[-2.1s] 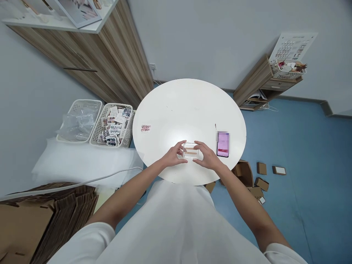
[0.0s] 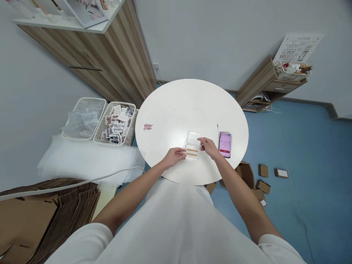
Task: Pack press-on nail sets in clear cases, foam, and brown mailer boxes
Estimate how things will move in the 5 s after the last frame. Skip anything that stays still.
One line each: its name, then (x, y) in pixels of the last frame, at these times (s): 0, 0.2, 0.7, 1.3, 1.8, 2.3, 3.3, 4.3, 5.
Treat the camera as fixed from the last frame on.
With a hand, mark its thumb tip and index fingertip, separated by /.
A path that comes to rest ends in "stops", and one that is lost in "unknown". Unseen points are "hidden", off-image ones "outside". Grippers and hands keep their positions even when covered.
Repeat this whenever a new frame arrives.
clear plastic hinged case: (193, 147) (191, 147) (191, 147) (188, 144) (189, 139) stops
card of pink press-on nails: (148, 127) (148, 127) (148, 127) (148, 127) (148, 127) (148, 127) (148, 127) (149, 128) (166, 136)
left hand: (187, 157)/(186, 152) (186, 157)/(185, 152) (185, 156)/(184, 148) (182, 154)/(182, 145) (183, 149)/(184, 142) (183, 151)/(185, 147) (142, 135)/(142, 128) (144, 131)/(146, 125) (162, 142)/(164, 131)
right hand: (202, 139)/(198, 140) (200, 148)/(200, 144) (197, 153)/(198, 148) (194, 152)/(194, 146) (195, 147)/(195, 141) (194, 149)/(193, 142) (164, 139)/(165, 131) (153, 133)/(154, 125) (171, 143)/(171, 130)

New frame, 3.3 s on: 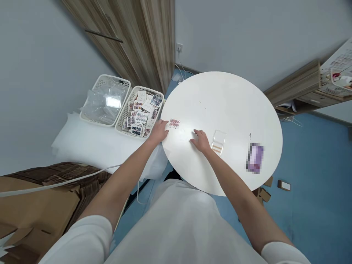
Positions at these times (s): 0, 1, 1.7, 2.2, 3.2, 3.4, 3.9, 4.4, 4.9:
clear plastic hinged case: (218, 142) (218, 142) (218, 142) (218, 142) (218, 142) (218, 142) (217, 143) (216, 146) (219, 156)
card of pink press-on nails: (174, 123) (175, 124) (197, 139) (217, 154) (216, 148) (216, 149) (217, 148) (215, 152) (217, 162)
left hand: (168, 131)/(169, 123) (170, 127)/(172, 120) (191, 144)/(194, 132) (210, 158)/(214, 146) (211, 154)/(213, 143) (211, 154)/(213, 142) (209, 153)/(208, 144) (210, 154)/(211, 148) (212, 162)/(210, 155)
right hand: (192, 140)/(193, 131) (178, 130)/(180, 121) (200, 147)/(203, 133) (218, 160)/(222, 149) (217, 156)/(220, 145) (217, 156)/(220, 145) (223, 154)/(225, 145) (221, 157)/(221, 149) (225, 165)/(226, 157)

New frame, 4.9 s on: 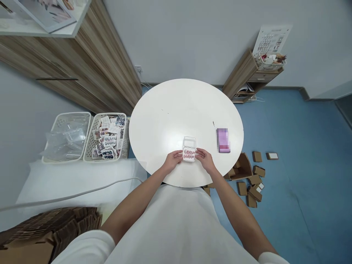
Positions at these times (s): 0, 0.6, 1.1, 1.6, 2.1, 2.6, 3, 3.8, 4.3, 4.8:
clear plastic hinged case: (189, 150) (193, 149) (198, 149) (198, 151) (197, 151) (197, 151) (197, 151) (195, 150) (172, 151) (149, 142)
card of pink press-on nails: (189, 155) (194, 154) (197, 154) (198, 152) (197, 152) (197, 151) (197, 151) (196, 151) (172, 151) (149, 142)
left hand: (184, 157)/(183, 151) (189, 159)/(186, 152) (192, 157)/(190, 151) (192, 156)/(190, 151) (193, 156)/(189, 151) (193, 156)/(189, 151) (193, 155)/(189, 150) (194, 160)/(188, 144) (171, 159)/(166, 145) (145, 149)/(144, 137)
right hand: (196, 155)/(196, 148) (200, 146)/(199, 140) (206, 146)/(204, 142) (206, 150)/(204, 147) (203, 153)/(202, 145) (204, 153)/(203, 149) (203, 153)/(203, 148) (202, 158)/(199, 143) (181, 157)/(177, 142) (154, 148)/(154, 136)

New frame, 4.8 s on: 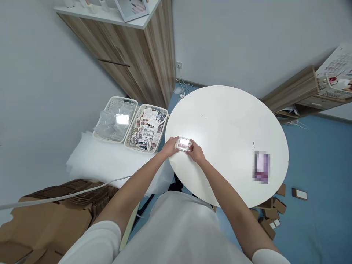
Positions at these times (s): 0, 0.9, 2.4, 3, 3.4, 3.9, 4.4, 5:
clear plastic hinged case: (184, 144) (180, 138) stops
card of pink press-on nails: (184, 145) (180, 138) stops
white foam wrapping sheet: hidden hidden (126, 159) (126, 159) (123, 163) (121, 170) (137, 175) (170, 187)
left hand: (179, 150)/(179, 138) (176, 146)/(175, 134) (145, 190)/(141, 183) (138, 180)/(136, 177) (129, 180)/(133, 177) (104, 198)/(110, 191) (127, 184)/(119, 172) (171, 188)/(178, 170)
right hand: (187, 152)/(190, 140) (185, 146)/(187, 135) (173, 177)/(168, 171) (149, 173)/(141, 171) (138, 178)/(133, 171) (137, 176)/(135, 178) (163, 193)/(156, 184) (188, 173)/(177, 164)

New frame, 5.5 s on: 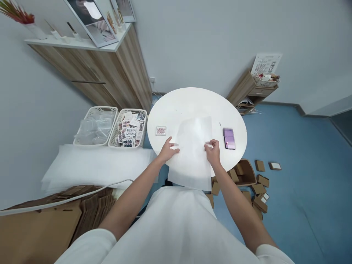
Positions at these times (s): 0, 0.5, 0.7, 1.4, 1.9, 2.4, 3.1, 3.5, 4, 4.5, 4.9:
clear plastic hinged case: (161, 131) (161, 131) (161, 131) (161, 131) (161, 131) (161, 131) (161, 131) (161, 131) (168, 135) (193, 147) (198, 149)
card of pink press-on nails: (161, 131) (161, 131) (161, 131) (161, 131) (161, 131) (161, 131) (161, 131) (161, 131) (168, 135) (193, 147) (198, 149)
white foam wrapping sheet: (192, 152) (198, 143) (196, 145) stops
left hand: (179, 150)/(171, 138) (189, 147)/(186, 138) (188, 148)/(185, 140) (194, 159)/(194, 149) (193, 157)/(191, 145) unknown
right hand: (206, 146)/(209, 142) (212, 143)/(211, 136) (209, 144)/(208, 136) (206, 159)/(205, 148) (206, 155)/(204, 148) (206, 155)/(204, 147) (182, 144)/(180, 136) (167, 138)/(168, 128) (173, 141)/(174, 131) (199, 152)/(197, 142) (203, 155)/(202, 144)

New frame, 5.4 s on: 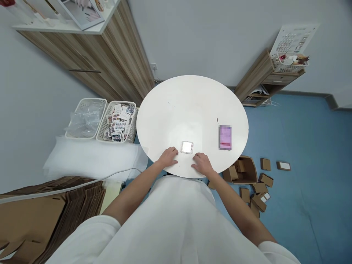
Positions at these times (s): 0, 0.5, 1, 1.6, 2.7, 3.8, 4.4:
clear plastic hinged case: (187, 147) (187, 147) (187, 147) (187, 148) (186, 161) (186, 151) (186, 152)
left hand: (177, 161)/(178, 155) (176, 158)/(175, 159) (176, 149)/(175, 151) (184, 159)/(186, 154) (183, 166)/(185, 160) (184, 148)/(183, 143) (181, 156)/(184, 150)
right hand: (193, 164)/(193, 159) (195, 160)/(195, 161) (197, 150)/(197, 152) (197, 150)/(196, 150) (189, 166)/(188, 161) (192, 148)/(191, 147) (190, 159)/(190, 153)

